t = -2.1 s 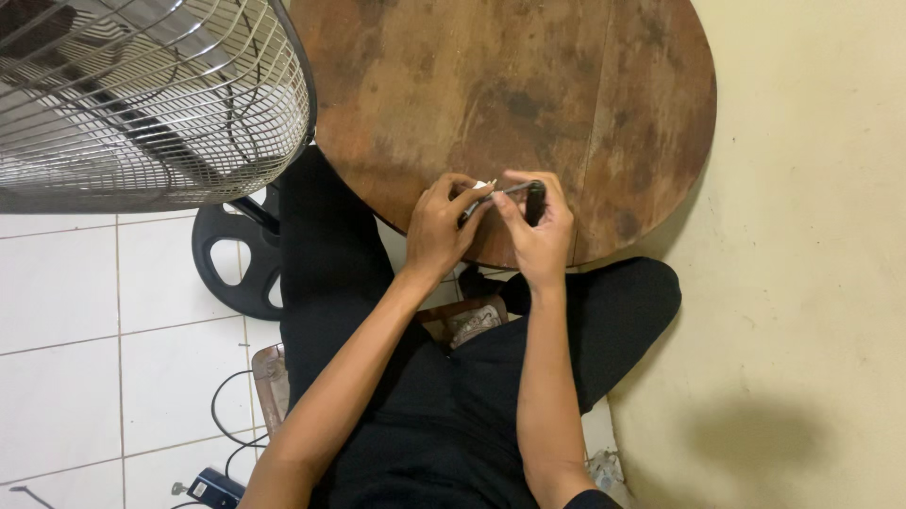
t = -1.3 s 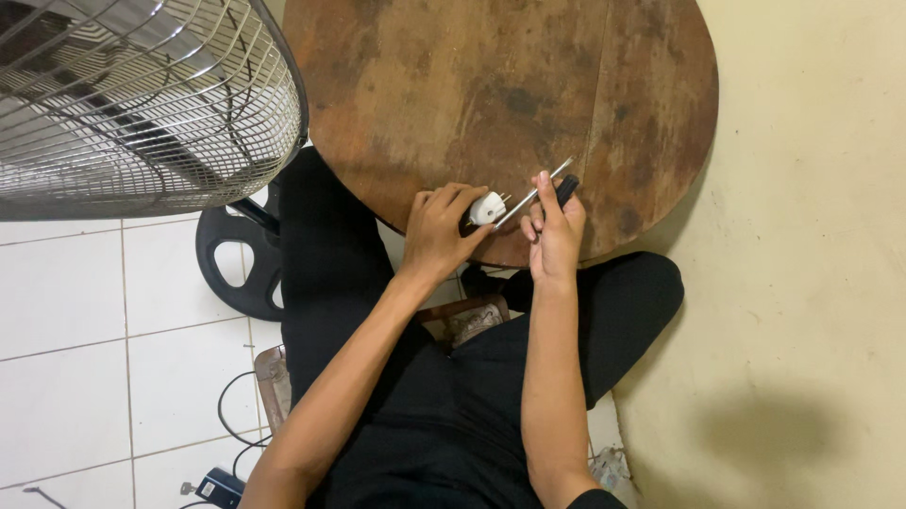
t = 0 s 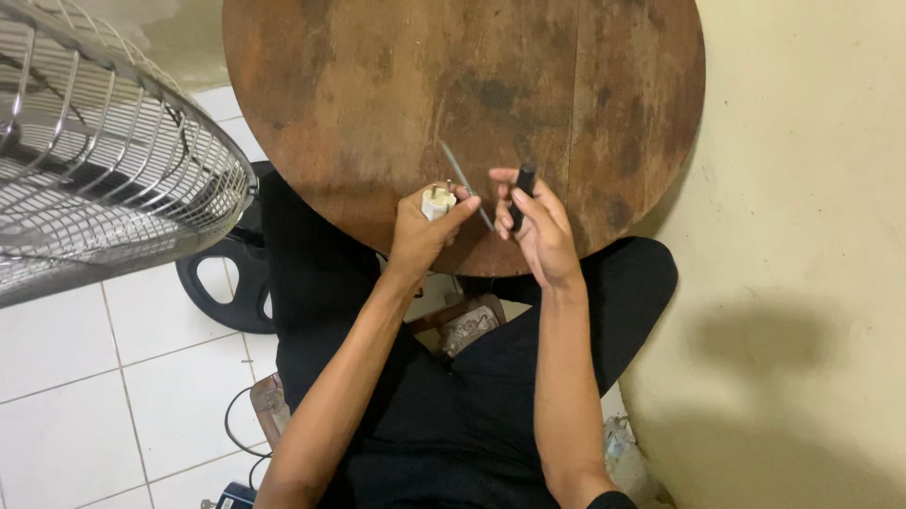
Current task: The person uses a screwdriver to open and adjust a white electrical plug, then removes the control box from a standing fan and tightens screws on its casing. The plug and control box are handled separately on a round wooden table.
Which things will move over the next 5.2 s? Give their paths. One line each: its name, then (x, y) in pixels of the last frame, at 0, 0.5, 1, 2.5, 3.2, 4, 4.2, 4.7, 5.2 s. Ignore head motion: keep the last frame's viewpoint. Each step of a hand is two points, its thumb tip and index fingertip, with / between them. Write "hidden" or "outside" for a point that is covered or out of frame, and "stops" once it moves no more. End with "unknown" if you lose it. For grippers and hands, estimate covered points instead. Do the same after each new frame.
white electrical plug: (437, 204) (419, 206) (419, 207) (420, 217) (423, 217) (426, 216) (427, 212) (436, 217) (444, 223)
black screwdriver handle: (521, 195) (540, 194) (526, 203) (489, 228) (495, 234) (519, 233) (518, 239) (511, 274) (509, 276)
metal screwdriver shaft: (466, 185) (445, 196) (441, 193) (449, 208) (451, 209) (481, 200) (477, 207) (474, 240) (474, 246)
left hand: (471, 202)/(465, 202) (454, 201)/(455, 202) (455, 201)/(455, 196) (462, 210)/(458, 211) (463, 213)/(457, 211) (463, 212)/(457, 198) (432, 207)/(443, 193) (433, 207)/(444, 201) (443, 214)/(451, 210)
right hand: (514, 193)/(496, 176) (555, 194)/(552, 181) (535, 203)/(532, 192) (492, 221)/(498, 235) (489, 231)/(496, 236) (512, 223)/(516, 229) (518, 229)/(513, 240) (515, 260)/(495, 278) (513, 263)/(495, 283)

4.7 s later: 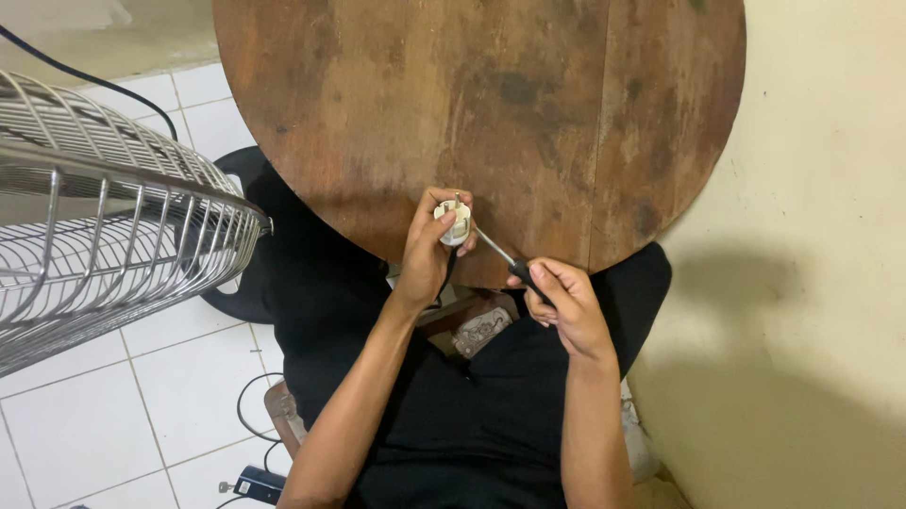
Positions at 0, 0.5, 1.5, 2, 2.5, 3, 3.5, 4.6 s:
white electrical plug: (453, 222) (461, 229) (469, 235) stops
black screwdriver handle: (532, 281) (530, 285) (543, 284) (524, 296) (537, 294) (536, 299) (513, 299) (527, 303)
metal screwdriver shaft: (493, 245) (493, 252) (500, 257) (496, 256) (497, 257) (502, 264) (492, 261) (494, 258)
left hand: (450, 212)/(461, 203) (460, 219)/(468, 213) (467, 220)/(479, 222) (463, 216)/(476, 219) (465, 215)/(478, 221) (476, 222)/(481, 219) (466, 215)/(480, 217) (457, 211)/(480, 222)
right hand: (537, 267)/(515, 284) (535, 272)/(516, 290) (528, 269)/(514, 277) (516, 274)/(503, 278) (518, 277)/(511, 280) (532, 271)/(514, 292) (513, 278)/(495, 287) (515, 282)/(495, 278)

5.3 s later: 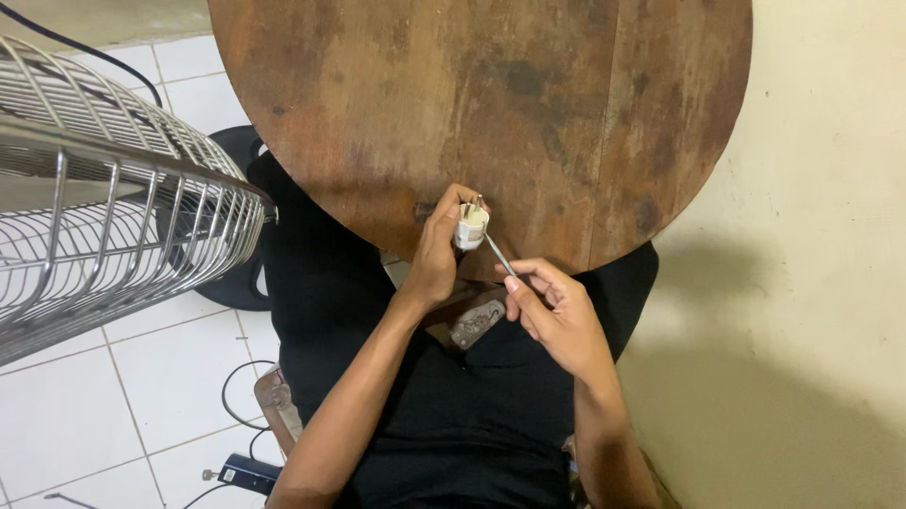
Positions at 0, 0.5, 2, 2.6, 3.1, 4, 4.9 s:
white electrical plug: (471, 226) (487, 238) (467, 178) (468, 180) (468, 177) (482, 210) (481, 212)
black screwdriver handle: (528, 297) (535, 282) (504, 260) (503, 265) (517, 253) (532, 225) (533, 224)
metal screwdriver shaft: (498, 253) (507, 245) (492, 209) (491, 216) (525, 207) (560, 211) (567, 216)
left hand: (452, 202)/(481, 216) (478, 219)/(493, 225) (452, 158)/(465, 166) (451, 159)/(463, 164) (452, 158)/(464, 164) (520, 244)/(504, 207) (522, 239)/(508, 206)
right hand: (510, 282)/(495, 269) (509, 268)/(499, 254) (497, 232)/(477, 231) (496, 242)/(483, 217) (525, 231)/(511, 226) (575, 227)/(531, 193) (557, 225)/(525, 216)

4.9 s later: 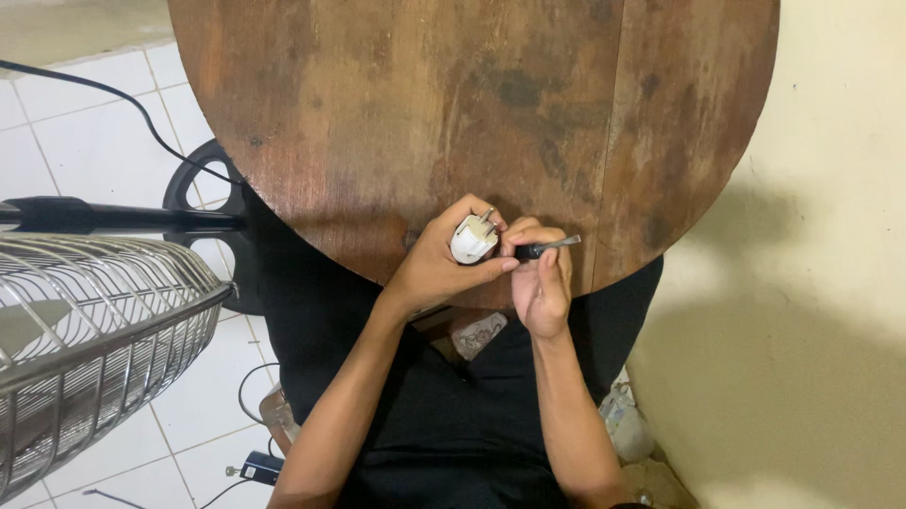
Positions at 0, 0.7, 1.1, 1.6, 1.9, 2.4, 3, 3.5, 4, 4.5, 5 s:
white electrical plug: (473, 239) (482, 248) (474, 249) (468, 248) (467, 234) (469, 234) (456, 213) (452, 213) (462, 212) (467, 218) (459, 234)
black screwdriver handle: (527, 252) (514, 247) (508, 249) (507, 241) (504, 232) (525, 229) (538, 247) (529, 254) (517, 292) (526, 297) (523, 306)
metal screwdriver shaft: (562, 243) (544, 243) (534, 246) (536, 235) (523, 198) (566, 178) (532, 184) (508, 204) (485, 247) (492, 250) (495, 258)
left hand: (516, 267)/(501, 232) (517, 262)/(510, 233) (515, 262)/(509, 241) (507, 254)/(496, 233) (509, 247)/(492, 225) (512, 239)/(494, 218) (436, 181)/(474, 195) (428, 183)/(470, 194) (439, 188)/(474, 194) (447, 190)/(482, 198) (442, 188)/(467, 213)
right hand: (551, 253)/(519, 242) (538, 250)/(504, 233) (533, 253)/(526, 237) (527, 235)/(528, 222) (525, 242)/(535, 202) (538, 220)/(544, 191) (546, 221)/(541, 204) (529, 235)/(514, 210) (510, 275)/(492, 251) (526, 272)/(501, 256) (522, 282)/(501, 264)

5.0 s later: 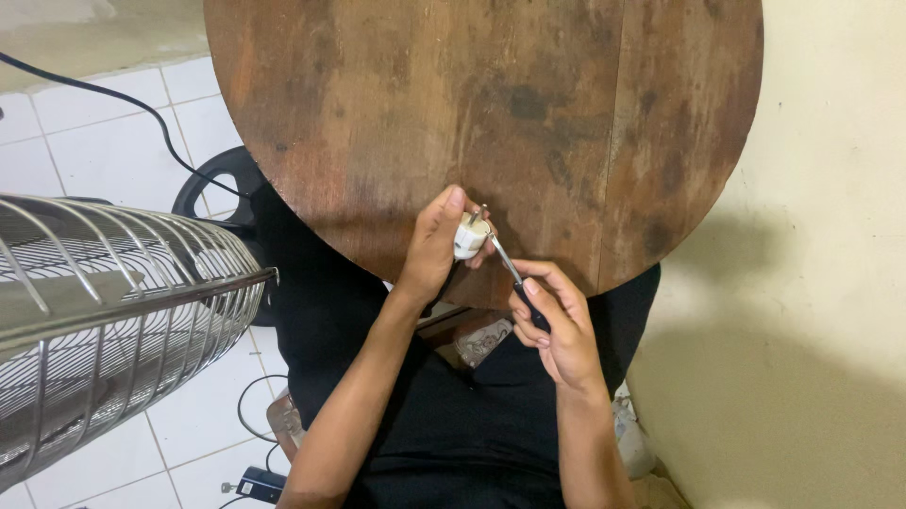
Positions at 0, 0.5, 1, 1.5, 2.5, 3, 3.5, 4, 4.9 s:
white electrical plug: (471, 236) (478, 236) (477, 237) (467, 242) (482, 206) (481, 154) (469, 154) (555, 138) (654, 152)
black screwdriver handle: (532, 307) (536, 302) (536, 318) (520, 287) (495, 276) (489, 242) (484, 231) (538, 219) (600, 226)
metal screwdriver shaft: (505, 260) (507, 260) (514, 268) (516, 237) (496, 239) (497, 198) (492, 182) (562, 174) (639, 193)
left hand: (456, 191)/(478, 217) (473, 200)/(488, 219) (469, 196)/(486, 218) (455, 209)/(480, 200) (444, 246)/(439, 215) (429, 270)/(428, 247) (428, 256)/(426, 237) (427, 280)/(412, 271) (442, 311)/(443, 299)
right hand: (532, 284)/(511, 266) (522, 291)/(510, 267) (535, 298)/(519, 277) (483, 285)/(505, 259) (453, 278)/(480, 256) (454, 236)/(479, 220) (442, 225)/(473, 203) (504, 206)/(535, 196) (584, 199)/(604, 202)

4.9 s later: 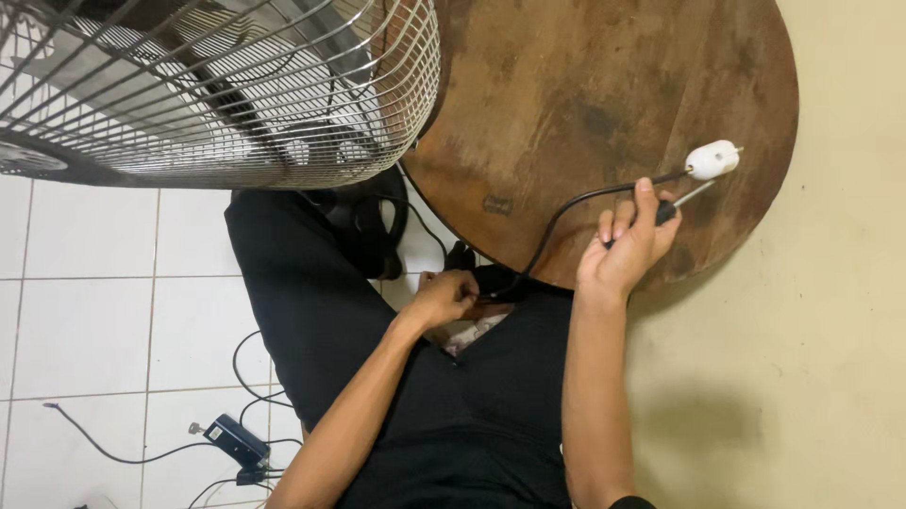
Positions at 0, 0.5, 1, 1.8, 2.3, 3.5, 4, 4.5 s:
white electrical plug: (712, 160) (627, 190) (624, 185) (531, 122) hidden (523, 174) (564, 198) (544, 210)
black screwdriver handle: (655, 216) (601, 235) (601, 236) (506, 187) hidden (515, 200) (546, 228) (530, 233)
metal screwdriver shaft: (694, 192) (628, 208) (627, 205) hidden hidden (525, 152) hidden hidden
standing fan with metal cage: (212, 64) (212, 64) (187, 24) (223, 31) (260, 45) outside stops
left hand: (468, 301)/(470, 292) (342, 208)/(319, 196) (311, 125)/(294, 110) (306, 146)/(295, 128) (310, 160)/(303, 140) (398, 252)/(393, 241) (401, 241)/(402, 237) (378, 242)/(382, 238)
right hand: (649, 190)/(661, 200) (578, 215)/(601, 215) (572, 215)/(600, 213) (478, 171)/(496, 150) (495, 190)/(507, 171) (498, 188)/(501, 184) (537, 211)/(563, 199) (527, 210)/(539, 202)

